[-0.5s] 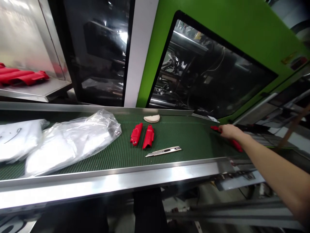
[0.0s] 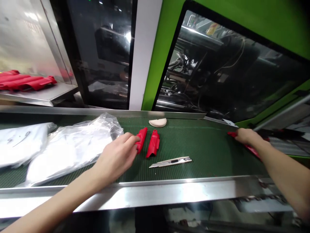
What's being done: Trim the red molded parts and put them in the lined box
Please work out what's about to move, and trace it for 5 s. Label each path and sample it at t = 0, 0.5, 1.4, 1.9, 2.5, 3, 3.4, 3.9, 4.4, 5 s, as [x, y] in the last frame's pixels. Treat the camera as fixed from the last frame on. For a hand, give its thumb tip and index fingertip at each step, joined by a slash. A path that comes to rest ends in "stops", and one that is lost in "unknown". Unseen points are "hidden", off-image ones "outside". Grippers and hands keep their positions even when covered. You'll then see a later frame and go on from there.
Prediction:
red molded part: [141, 138] [144, 134] outside outside hidden outside outside outside hidden hidden
long red molded pieces: [245, 142] [224, 142] [183, 142] stops
metal utility knife: [171, 162] [171, 162] [176, 186] outside outside outside outside outside outside outside
left hand: [134, 146]/[139, 142] [143, 142]/[142, 133] outside unknown

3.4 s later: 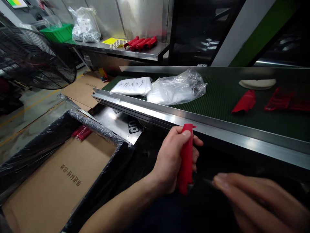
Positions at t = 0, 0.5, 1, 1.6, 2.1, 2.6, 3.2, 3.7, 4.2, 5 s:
red molded part: [186, 159] [190, 174] [189, 173] [202, 186] [178, 200] [180, 205] [214, 125] [215, 101] stops
red molded part: [245, 102] [245, 102] [245, 102] [245, 102] [245, 102] [245, 102] [245, 102] [245, 95] [225, 170] [191, 181]
metal utility knife: [213, 173] [228, 160] [231, 162] [231, 151] [244, 169] [262, 150] outside [274, 105] [296, 172] [209, 150]
left hand: [192, 135]/[193, 140] [220, 172]/[205, 163] [218, 189]/[206, 175] [208, 187]/[218, 184] [189, 167]/[224, 201] [197, 180]/[229, 216] [249, 110]/[241, 115] [227, 87]/[220, 80] [245, 157]/[245, 142] [192, 149]/[200, 161]

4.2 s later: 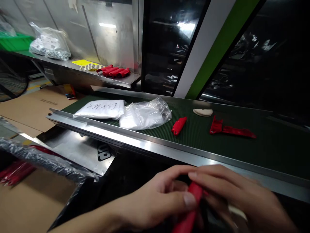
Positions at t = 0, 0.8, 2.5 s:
red molded part: [191, 206] [162, 229] [154, 195]
metal utility knife: [230, 209] [177, 185] hidden
left hand: [199, 199]/[201, 174] [162, 187]/[171, 198] [159, 166]/[161, 170]
right hand: [204, 196]/[190, 177] [191, 201]/[174, 186] unknown

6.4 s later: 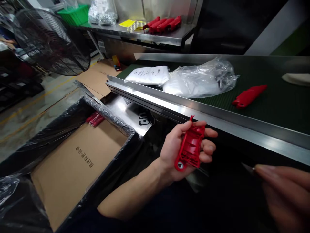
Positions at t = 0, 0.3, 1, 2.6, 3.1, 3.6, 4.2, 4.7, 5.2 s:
red molded part: [249, 96] [249, 96] [262, 79] [238, 103] [240, 105] [236, 98] [271, 83] [263, 85] [263, 85]
red molded part: [191, 145] [180, 132] [206, 99] [210, 112] [211, 113] [208, 109] [173, 108] [149, 107] [163, 149]
metal utility knife: hidden [306, 107] [287, 80] hidden hidden hidden [303, 112] outside outside
left hand: [190, 123]/[208, 124] [184, 110]/[194, 108] [223, 79]/[221, 79] [233, 82]/[247, 90] [237, 85]/[252, 91] [232, 80]/[244, 88] [262, 96]/[269, 83] [169, 80]/[164, 81] [179, 136]/[176, 130]

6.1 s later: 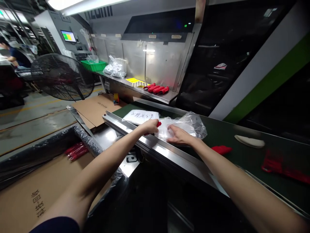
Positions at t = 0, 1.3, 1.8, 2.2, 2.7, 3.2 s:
red molded part: [158, 124] [159, 129] [158, 144] [174, 192] [190, 217] outside
small clear plastic bag: hidden hidden [185, 138] [187, 194] outside [194, 200]
left hand: [160, 130]/[158, 127] [160, 134]/[160, 131] [167, 150]/[166, 145] [193, 198]/[183, 194] [184, 222]/[188, 202] [178, 202]/[175, 202]
right hand: [166, 138]/[165, 131] [181, 142]/[182, 138] [184, 138]/[187, 143] [190, 194]/[185, 194] [193, 224]/[189, 214] outside

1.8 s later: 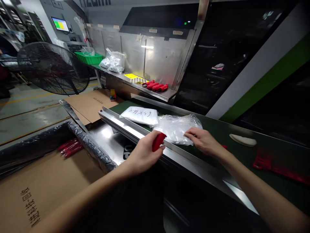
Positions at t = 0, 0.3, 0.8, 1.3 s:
red molded part: [158, 141] [172, 188] [187, 212] outside
small clear plastic bag: [183, 136] [185, 190] [188, 232] [191, 196]
left hand: [166, 147]/[166, 142] [192, 194]/[182, 190] [181, 217]/[186, 198] [176, 197]/[173, 198]
right hand: [183, 136]/[185, 141] [188, 190]/[183, 190] [191, 218]/[187, 209] outside

